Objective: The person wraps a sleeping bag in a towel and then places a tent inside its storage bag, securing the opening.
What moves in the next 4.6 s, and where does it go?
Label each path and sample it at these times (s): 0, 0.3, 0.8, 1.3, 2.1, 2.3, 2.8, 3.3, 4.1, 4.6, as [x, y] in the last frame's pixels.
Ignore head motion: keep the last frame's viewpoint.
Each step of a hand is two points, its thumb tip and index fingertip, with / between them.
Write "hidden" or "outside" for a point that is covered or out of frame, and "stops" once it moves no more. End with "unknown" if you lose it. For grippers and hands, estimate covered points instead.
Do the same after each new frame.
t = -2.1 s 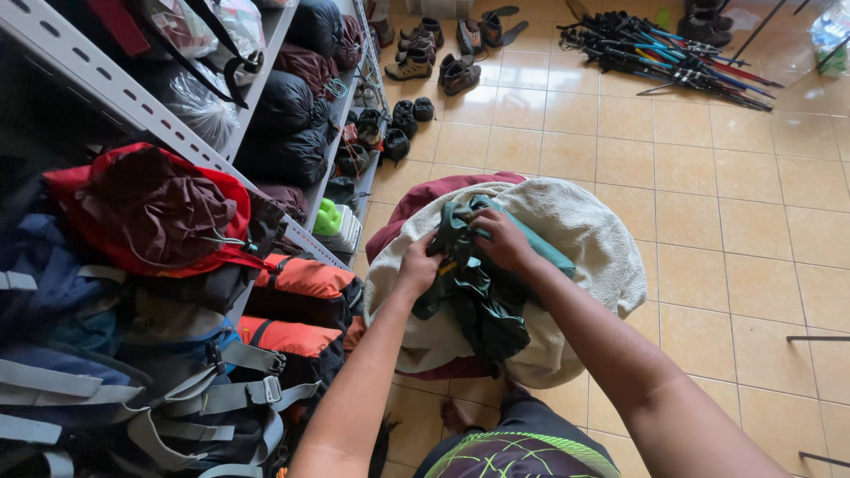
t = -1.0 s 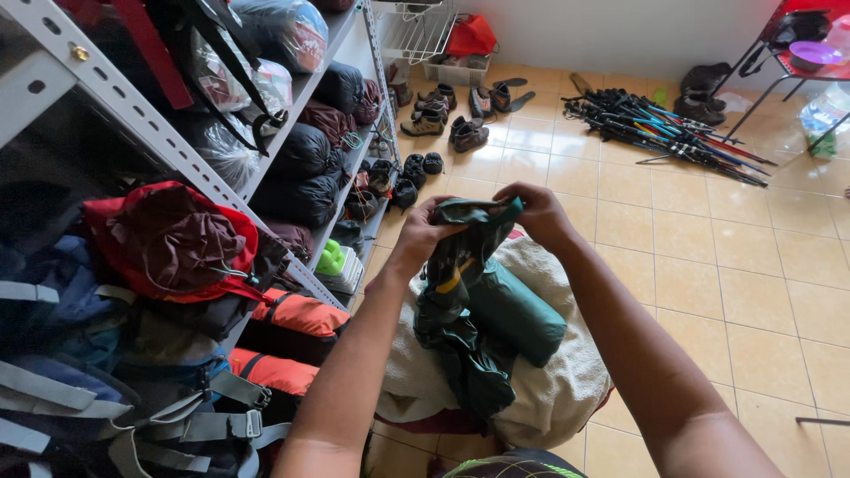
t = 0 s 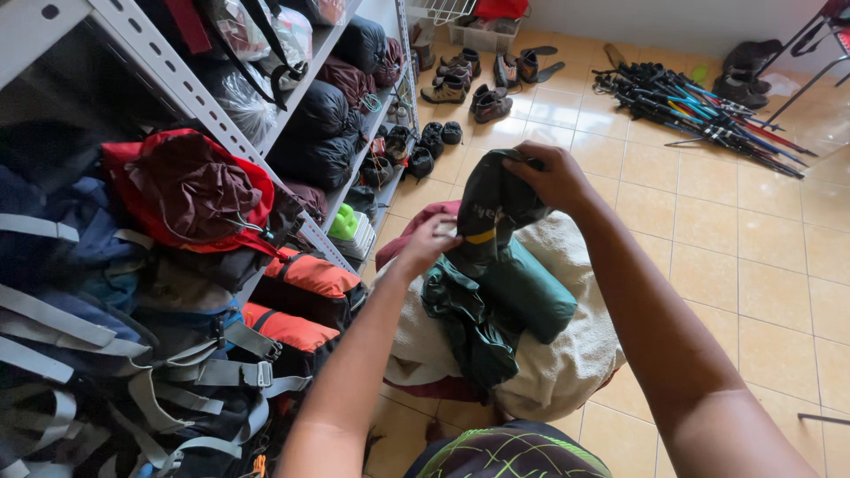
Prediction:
green stuff sack with yellow logo: [494, 212] [512, 223] [508, 235] [494, 247] [395, 260] [370, 277] [381, 279] [335, 278] [216, 213] [192, 208]
left hand: [473, 238]/[464, 218] [471, 241]/[456, 240] [434, 258]/[426, 241] [490, 201]/[489, 193] [379, 269]/[367, 243] [338, 267]/[299, 241] [327, 275]/[321, 254] [275, 285]/[267, 273] [152, 206]/[125, 174] [127, 139]/[128, 129]
right hand: [507, 166]/[507, 161] [518, 158]/[517, 157] [549, 165]/[546, 156] [487, 204]/[492, 144] [391, 172]/[392, 163] [370, 225]/[377, 197] [387, 238]/[376, 215] [373, 226]/[367, 212] [234, 150]/[215, 96] [164, 192]/[131, 151]

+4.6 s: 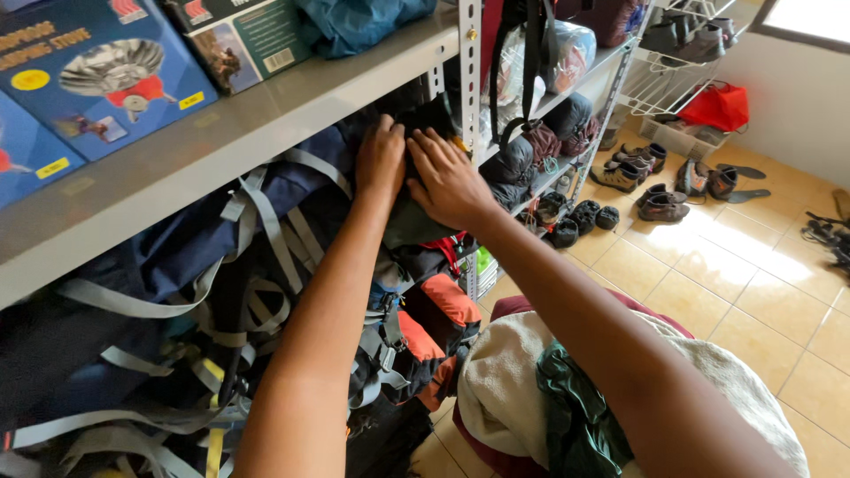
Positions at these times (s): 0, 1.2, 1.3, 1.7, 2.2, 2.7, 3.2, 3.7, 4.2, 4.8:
dark green tent fabric: [578, 409] [609, 393] [608, 394] [606, 389] [588, 387] [634, 368] [643, 367] [653, 367] [635, 361] [644, 359]
left hand: [396, 134]/[399, 127] [583, 380]/[538, 340] [593, 377]/[535, 342] [550, 382]/[527, 349] [550, 356]/[538, 332] [556, 317]/[561, 301] [543, 314]/[550, 301] [573, 350]/[596, 314] [631, 410]/[651, 405] [634, 378]/[633, 367]
right hand: [409, 180]/[405, 145] [623, 417]/[645, 392] [623, 436]/[647, 408] [640, 427]/[651, 382] [627, 366]/[626, 357] [694, 435]/[730, 403] [774, 430]/[743, 383] [758, 409]/[771, 386] [740, 413]/[747, 395] [720, 391]/[725, 382]

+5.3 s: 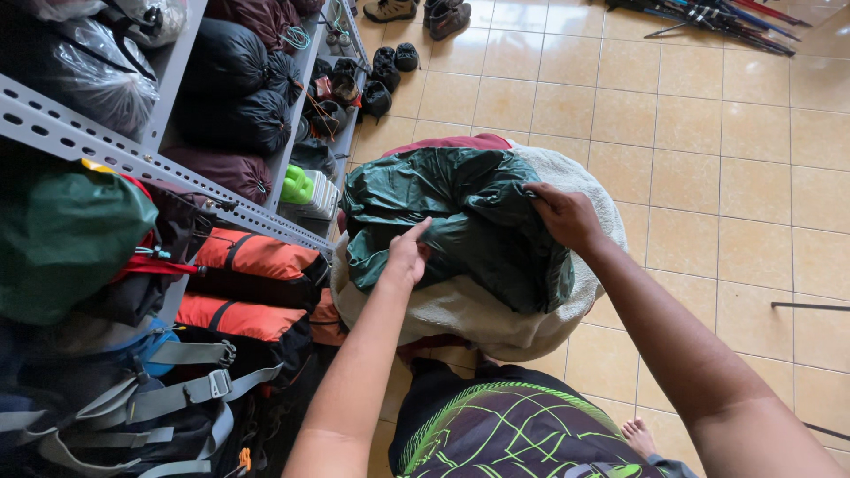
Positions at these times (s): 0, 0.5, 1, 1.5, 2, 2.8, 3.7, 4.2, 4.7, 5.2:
left hand: [435, 221]/[406, 225] [478, 219]/[473, 190] [497, 196]/[497, 188] [504, 189]/[508, 169] [487, 212]/[485, 189] [440, 234]/[439, 220] [479, 190]/[485, 184] [421, 200]/[426, 197] [457, 216]/[447, 207] [514, 270]/[497, 243]
right hand: [531, 197]/[525, 180] [474, 243]/[485, 194] [519, 213]/[518, 196] [541, 200]/[529, 190] [496, 224]/[498, 194] [521, 195]/[533, 168] [538, 193]/[536, 173] [523, 226]/[525, 211] [478, 280]/[490, 230] [538, 180]/[546, 172]

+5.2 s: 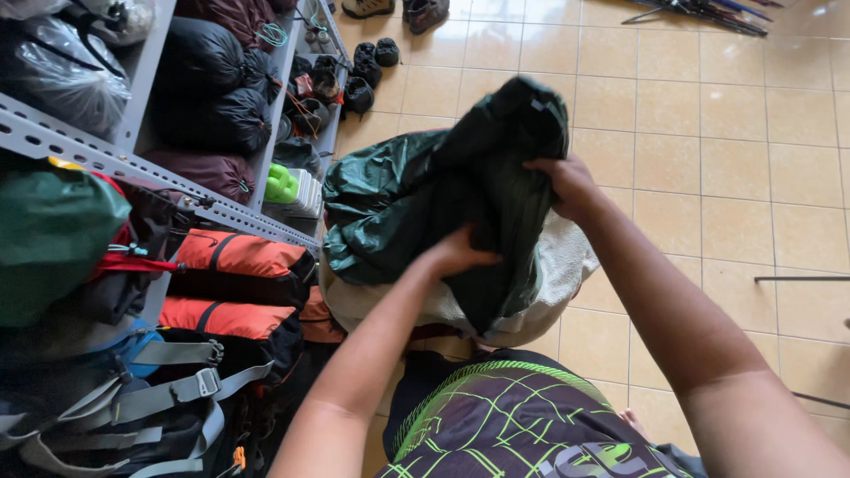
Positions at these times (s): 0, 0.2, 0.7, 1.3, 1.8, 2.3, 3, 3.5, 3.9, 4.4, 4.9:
dark green tent fabric: [452, 199] [462, 195] [460, 200] [432, 206] [435, 200] [432, 205] [434, 207] [437, 206] [438, 209] [450, 210] [443, 208]
left hand: [499, 255]/[482, 229] [511, 270]/[501, 246] [519, 278]/[500, 261] [499, 197]/[488, 190] [502, 250]/[495, 186] [499, 229]/[487, 194] [490, 190]/[487, 186] [499, 240]/[496, 235] [492, 246]/[467, 199] [410, 219]/[419, 205] [390, 230]/[399, 213]
right hand: [517, 163]/[524, 155] [543, 146]/[546, 142] [558, 149]/[556, 152] [529, 204]/[530, 165] [538, 172]/[534, 175] [520, 183]/[518, 186] [516, 192]/[499, 177] [528, 177]/[514, 164] [526, 192]/[510, 187] [581, 209]/[558, 202] [569, 235]/[539, 213]

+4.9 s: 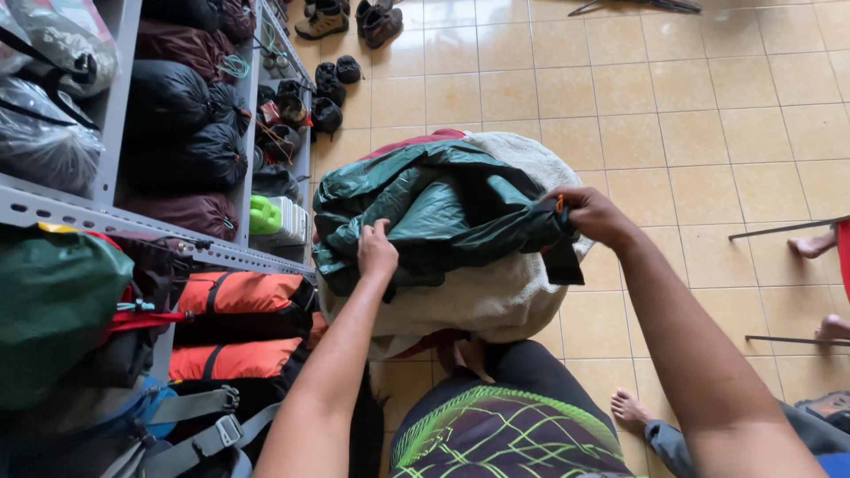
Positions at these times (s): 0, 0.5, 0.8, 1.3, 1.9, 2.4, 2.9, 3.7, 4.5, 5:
dark green tent fabric: [436, 212] [407, 220] [412, 218] [416, 215] [426, 216] [421, 216] [427, 217] [444, 216] [444, 217] [435, 220]
left hand: [385, 242]/[391, 224] [488, 242]/[483, 186] [480, 219]/[477, 192] [489, 206]/[488, 201] [484, 226]/[484, 214] [488, 230]/[486, 218] [482, 245]/[480, 237] [462, 261]/[443, 225] [360, 191]/[367, 178] [473, 228]/[471, 224]
right hand: [564, 220]/[532, 204] [505, 208]/[487, 196] [504, 207]/[490, 191] [497, 207]/[501, 198] [523, 207]/[526, 198] [494, 245]/[483, 210] [505, 239]/[511, 230] [476, 256]/[471, 246] [480, 231]/[487, 224] [469, 234]/[472, 228]

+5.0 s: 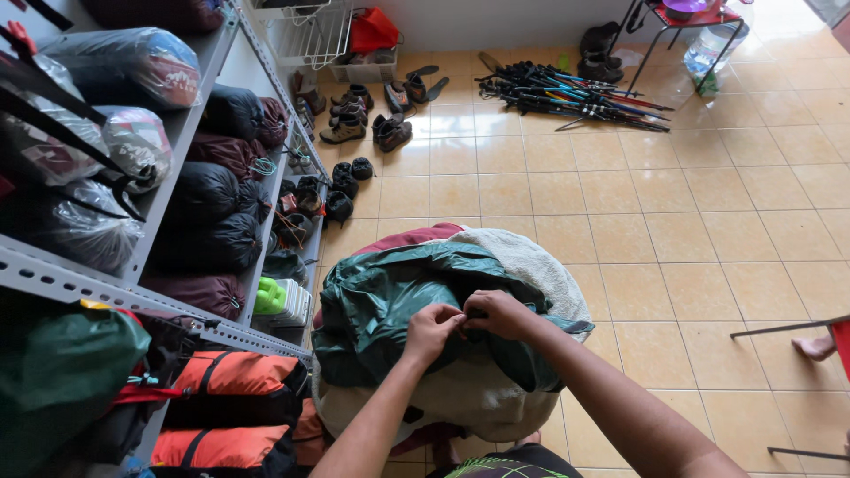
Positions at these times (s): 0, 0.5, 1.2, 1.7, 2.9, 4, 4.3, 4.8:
left hand: [468, 319]/[466, 315] [468, 327]/[467, 317] [462, 331]/[463, 322] [441, 343]/[447, 335] [385, 304]/[393, 298] [408, 327]/[389, 302] [405, 295]/[390, 284] [427, 324]/[427, 323]
right hand: [463, 324]/[466, 319] [470, 330]/[472, 317] [480, 328]/[483, 324] [482, 339]/[474, 318] [484, 322]/[487, 316] [456, 357]/[448, 350] [446, 380]/[436, 373] [461, 342]/[456, 333]

